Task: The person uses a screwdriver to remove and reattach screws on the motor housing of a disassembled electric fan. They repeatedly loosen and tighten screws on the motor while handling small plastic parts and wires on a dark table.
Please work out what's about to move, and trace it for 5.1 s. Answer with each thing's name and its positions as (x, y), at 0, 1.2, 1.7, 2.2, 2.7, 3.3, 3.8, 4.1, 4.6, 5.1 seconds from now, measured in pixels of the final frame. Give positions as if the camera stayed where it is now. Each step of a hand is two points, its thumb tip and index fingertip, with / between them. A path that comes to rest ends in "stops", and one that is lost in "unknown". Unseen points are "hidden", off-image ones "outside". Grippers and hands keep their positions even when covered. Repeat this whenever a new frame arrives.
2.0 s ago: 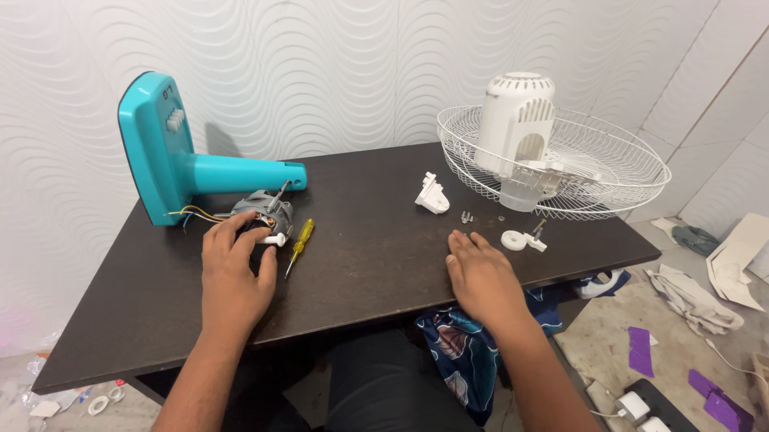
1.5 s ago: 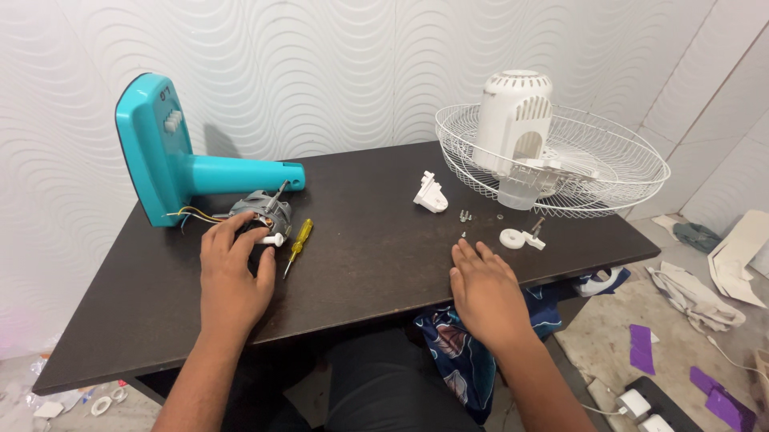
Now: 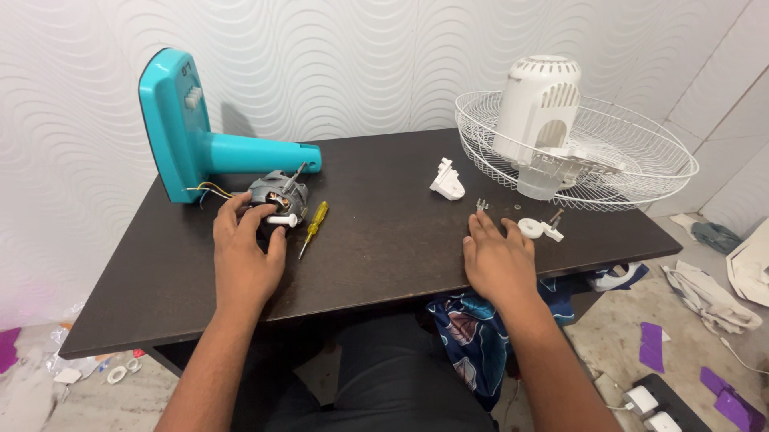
grey fan motor with wires: (279, 197) (270, 205) (266, 205) (263, 201) (261, 201) (265, 201) (260, 203) (261, 195) stops
white pin with black gearbox cover: (279, 220) (279, 220) (267, 224) (277, 222) (281, 223) (290, 222) (294, 208) (296, 195) (283, 206) (284, 201)
left hand: (282, 234)/(271, 209) (247, 231)/(223, 211) (236, 241)/(227, 208) (245, 235)/(229, 209) (250, 231)/(236, 209) (248, 229)/(236, 210) (242, 227)/(219, 207) (266, 230)/(245, 204) (269, 223)/(247, 200) (261, 216)/(225, 190)
right hand: (470, 241)/(475, 218) (314, 215)/(315, 198) (251, 230)/(264, 217) (262, 235)/(262, 219) (261, 228)/(276, 223) (270, 227)/(271, 219) (298, 193)/(289, 198) (303, 187)/(289, 195) (279, 207)/(276, 214) (277, 214)/(279, 202)

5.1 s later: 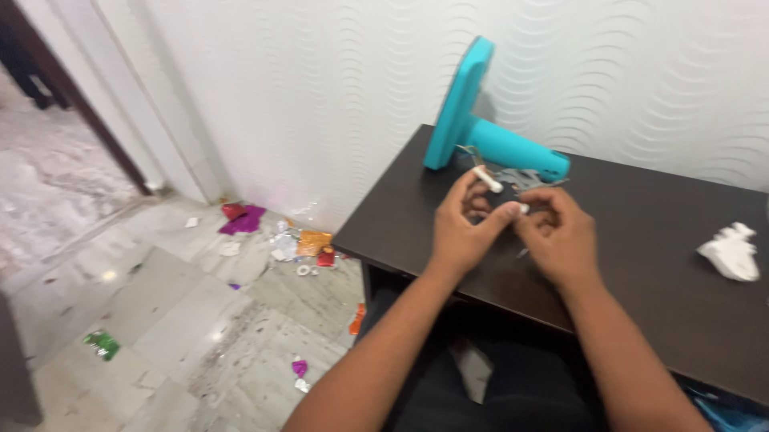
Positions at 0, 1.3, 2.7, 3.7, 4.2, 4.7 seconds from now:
white pin with black gearbox cover: (503, 196) (499, 191) (497, 198) (500, 202) (522, 202) (693, 268)
left hand: (514, 207)/(486, 169) (508, 205)/(477, 159) (505, 207)/(476, 165) (504, 211)/(475, 173) (517, 221)/(490, 179) (454, 215)/(450, 189)
right hand: (520, 210)/(525, 199) (518, 212)/(527, 208) (510, 221)/(519, 212) (514, 227)/(523, 215) (545, 221)/(551, 211) (709, 297)/(715, 295)

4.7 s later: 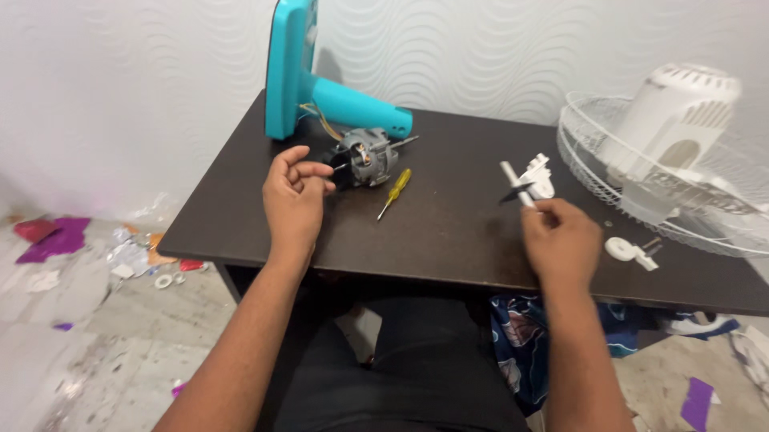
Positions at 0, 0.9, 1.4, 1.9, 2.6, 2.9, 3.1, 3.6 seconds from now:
grey fan motor with wires: (364, 157) (373, 152) (380, 155) (380, 158) (378, 158) (364, 167) (364, 171) (371, 171)
white pin with black gearbox cover: (518, 187) (532, 193) stops
yellow screwdriver: (395, 191) (395, 191) (395, 191) (395, 191) (400, 191) (400, 191) (400, 184) (426, 207)
left hand: (315, 178)/(307, 151) (353, 179)/(347, 159) (371, 197)/(382, 193) (381, 160)/(374, 118) (371, 129)/(379, 125) (357, 133)/(370, 136) (360, 142)/(371, 142) (367, 135)/(366, 137)
right hand: (531, 209)/(536, 206) (533, 215)/(548, 208) (581, 195)/(577, 192) (409, 210)/(410, 198) (409, 218)/(392, 204) (424, 209)/(408, 198) (420, 212)/(398, 190) (413, 205)/(417, 206)

